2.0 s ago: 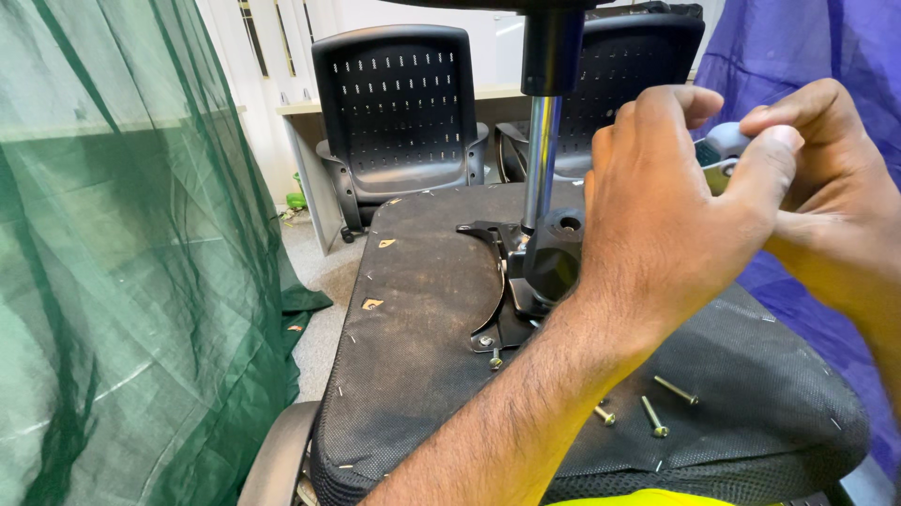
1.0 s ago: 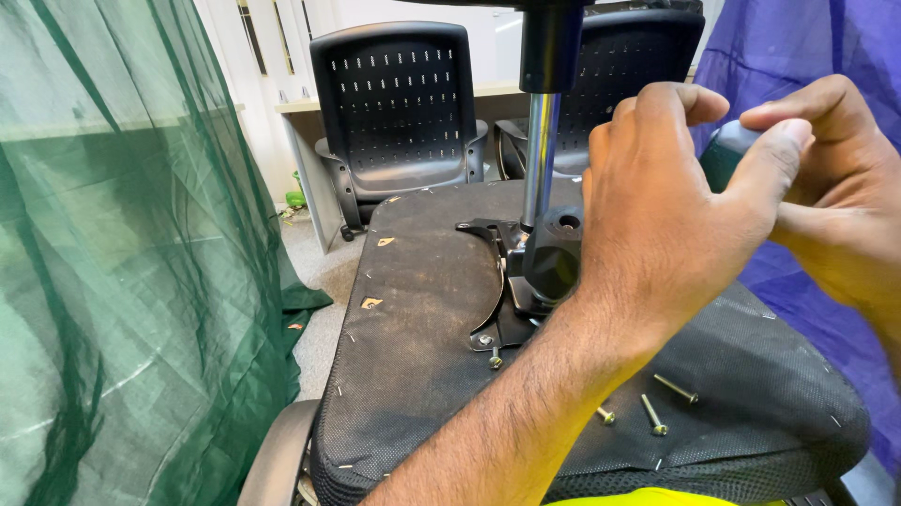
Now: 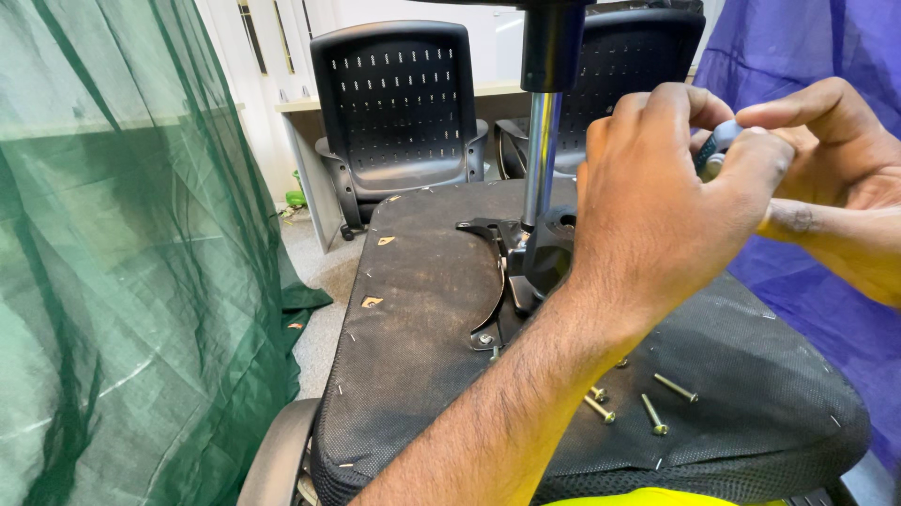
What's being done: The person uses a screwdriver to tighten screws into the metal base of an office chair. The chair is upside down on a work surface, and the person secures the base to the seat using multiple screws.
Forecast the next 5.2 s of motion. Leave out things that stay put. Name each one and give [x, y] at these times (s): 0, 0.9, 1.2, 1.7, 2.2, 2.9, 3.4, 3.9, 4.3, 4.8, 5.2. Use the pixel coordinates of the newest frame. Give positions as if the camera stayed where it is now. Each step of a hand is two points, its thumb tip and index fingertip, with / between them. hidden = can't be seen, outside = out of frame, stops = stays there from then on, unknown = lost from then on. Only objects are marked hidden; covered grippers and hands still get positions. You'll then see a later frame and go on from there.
teal and grey screwdriver: [710, 166] [706, 166] [707, 165] [704, 170] [733, 175] [754, 192] [760, 205] [804, 172] [696, 173] [693, 215] [697, 226]
black office chair with metal base plate: [535, 295] [535, 295] [535, 295] [535, 295] [535, 295] [535, 295] [535, 295] [535, 295] [536, 281] [545, 276] [550, 279]
left hand: [784, 144]/[715, 125] [771, 147]/[710, 120] [762, 142]/[745, 119] [786, 147]/[702, 128] [734, 138]/[753, 115] [717, 185]/[706, 169] [677, 202]/[657, 201] [610, 241]/[597, 225] [600, 236]/[593, 215] [588, 235]/[536, 194] [590, 227]/[530, 200]
right hand: [743, 211]/[755, 120] [731, 219]/[742, 129] [745, 214]/[755, 130] [711, 215]/[738, 133] [732, 211]/[745, 119] [760, 189]/[827, 128] [802, 177]/[814, 164] [754, 156]/[766, 143] [660, 198]/[670, 168] [656, 233]/[671, 209] [664, 242]/[683, 215]

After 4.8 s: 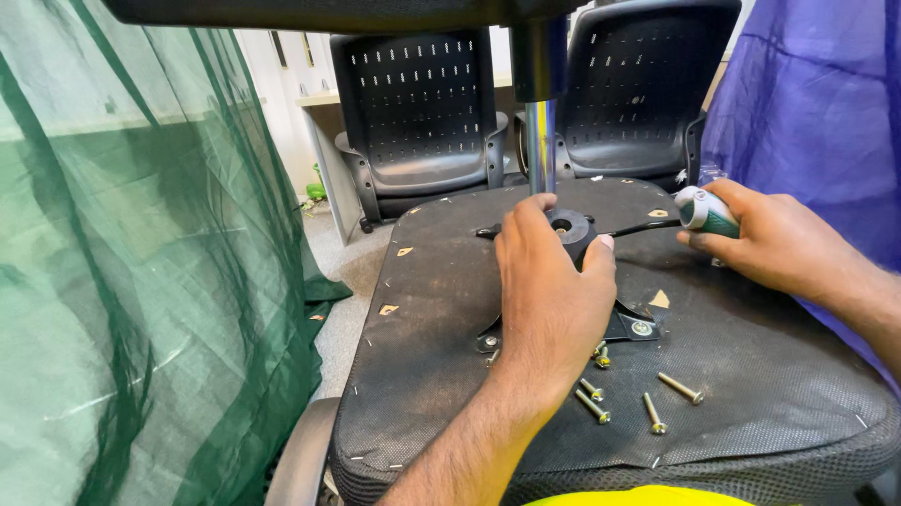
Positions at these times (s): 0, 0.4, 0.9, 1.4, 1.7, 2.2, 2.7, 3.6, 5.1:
teal and grey screwdriver: [718, 219] [722, 231] [740, 272] [715, 341] [672, 365] [637, 374] [691, 252] [689, 310] [698, 301]
black office chair with metal base plate: [549, 292] [553, 295] [565, 306] [512, 317] [507, 347] [513, 339] [520, 325] stops
left hand: [601, 244]/[549, 202] [604, 236]/[543, 207] [562, 220]/[526, 201] [477, 195]/[468, 193] [476, 209]/[475, 208] [461, 212]/[465, 215] [451, 216]/[456, 219] stops
right hand: [678, 238]/[695, 212] [685, 248]/[707, 220] [678, 299]/[699, 278] [642, 365]/[619, 343] [607, 401]/[579, 387] [598, 421]/[555, 394] [660, 289]/[674, 263] [647, 358]/[647, 315] [665, 340]/[666, 313]

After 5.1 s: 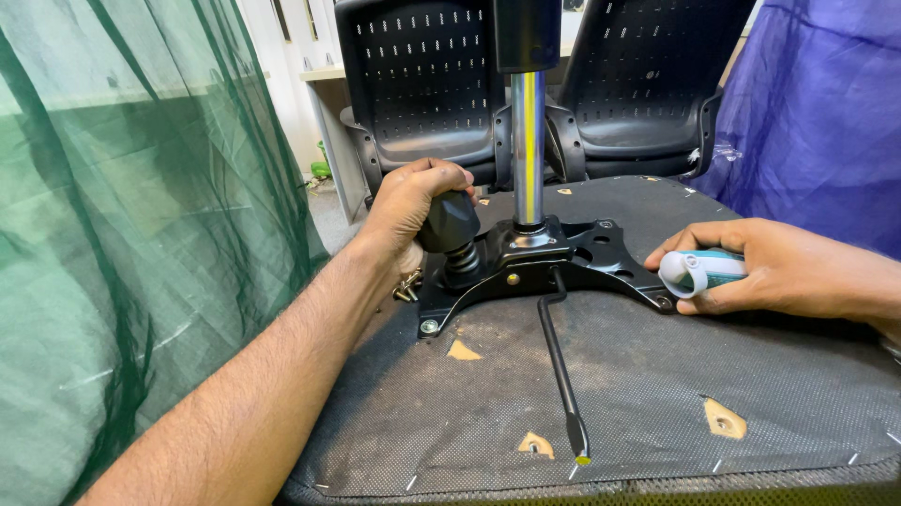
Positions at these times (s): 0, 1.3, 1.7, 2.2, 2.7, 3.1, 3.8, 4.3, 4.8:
teal and grey screwdriver: [715, 271] [744, 192] [747, 193] [771, 191] [813, 189] [848, 172] [836, 137] [780, 145] [737, 140]
metal screw: hidden [358, 293] [358, 293] [371, 291] [624, 249] [677, 249] [669, 286] [663, 290] [661, 288]
left hand: [464, 178]/[466, 178] [338, 273]/[347, 260] [351, 306]/[350, 292] [354, 293]/[362, 279] [608, 239]/[615, 229] [673, 252]/[675, 241] [667, 277]/[668, 275] [657, 288]/[660, 275] [662, 285]/[661, 275]
right hand: [677, 312]/[680, 285] [765, 146]/[726, 113] [772, 145]/[734, 112] [832, 131]/[782, 104] outside/[850, 111] outside outside/[868, 99] [874, 69]/[815, 70] [782, 50]/[749, 49]

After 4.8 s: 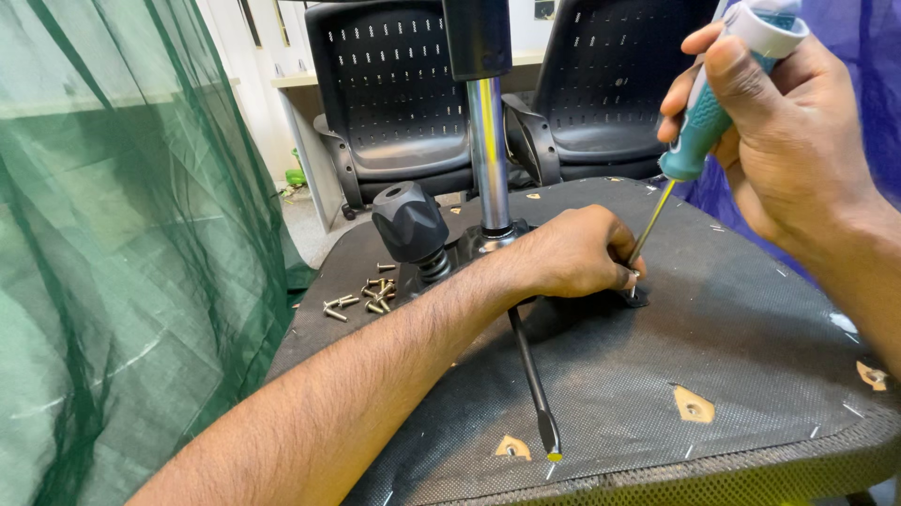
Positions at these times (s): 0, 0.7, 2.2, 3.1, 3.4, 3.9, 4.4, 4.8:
teal and grey screwdriver: [693, 146] [696, 140] [692, 139] [690, 129] [692, 130] [689, 128] [680, 130] [671, 132]
left hand: [633, 284]/[632, 274] [634, 289]/[635, 277] [640, 292]/[642, 282] [641, 289]/[641, 276] [630, 244]/[646, 229] outside [687, 6]/[702, 15] outside/[688, 11]
right hand: [727, 64]/[699, 63] [721, 51]/[699, 44] [726, 50]/[692, 54] [719, 94]/outside [687, 107]/outside [665, 106]/outside [703, 84]/outside [667, 104]/outside

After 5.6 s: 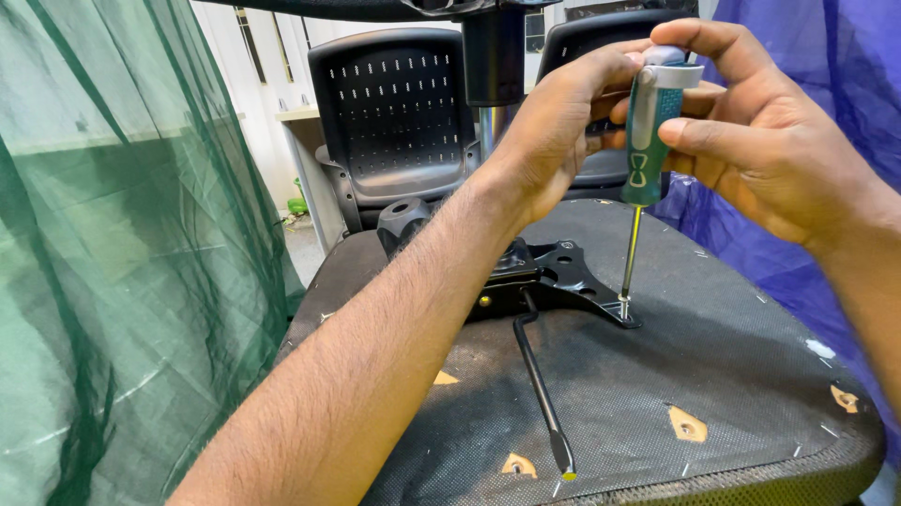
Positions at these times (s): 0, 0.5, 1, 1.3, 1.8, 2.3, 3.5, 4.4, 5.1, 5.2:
left hand: [633, 50]/[664, 66] [678, 57]/[662, 59] [621, 57]/[642, 72] [672, 56]/[644, 65] [636, 58]/[656, 77] [671, 63]/[662, 60] [635, 62]/[654, 80] [633, 54]/[645, 84] [656, 62]/[638, 70] [645, 57]/[642, 72]
right hand: [672, 127]/[661, 35] [636, 147]/[661, 55] [650, 135]/[637, 55] [621, 149]/[643, 52] [665, 124]/[650, 49] [633, 139]/[645, 47] [672, 121]/[649, 50] [666, 125]/[647, 56] [656, 111]/[646, 54] [659, 107]/[646, 51]

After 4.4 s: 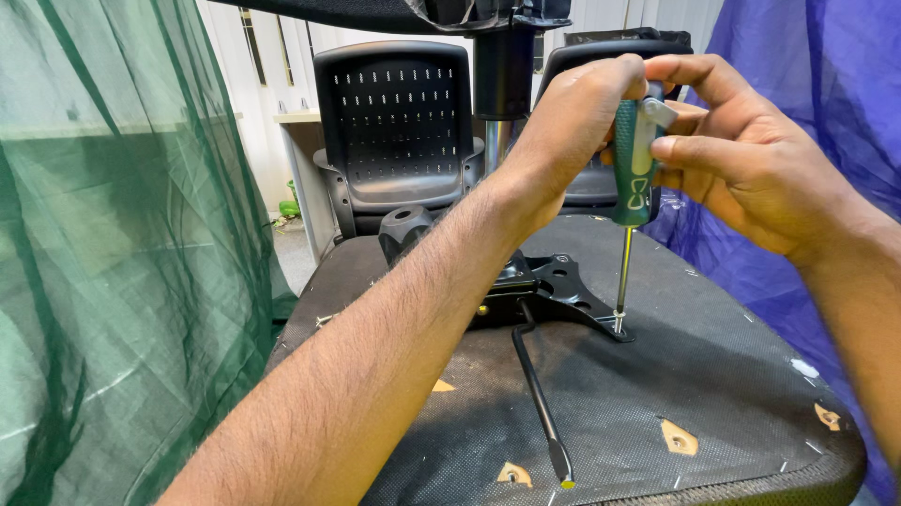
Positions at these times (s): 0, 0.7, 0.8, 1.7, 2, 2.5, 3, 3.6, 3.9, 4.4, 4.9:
left hand: [635, 76]/[645, 106] [657, 86]/[639, 92] [647, 80]/[642, 94] [664, 88]/[645, 94] [630, 81]/[643, 107] [682, 84]/[648, 91] [640, 76]/[651, 100] [658, 83]/[656, 91] [631, 81]/[645, 110] [674, 91]/[645, 89] [636, 85]/[652, 105]
right hand: [665, 145]/[648, 79] [655, 131]/[648, 77] [659, 128]/[648, 74] [637, 158]/[645, 77] [669, 145]/[644, 79] [633, 164]/[650, 83] [660, 150]/[642, 83] [649, 155]/[652, 81] [666, 150]/[650, 86] [637, 159]/[653, 83] [670, 148]/[649, 83]

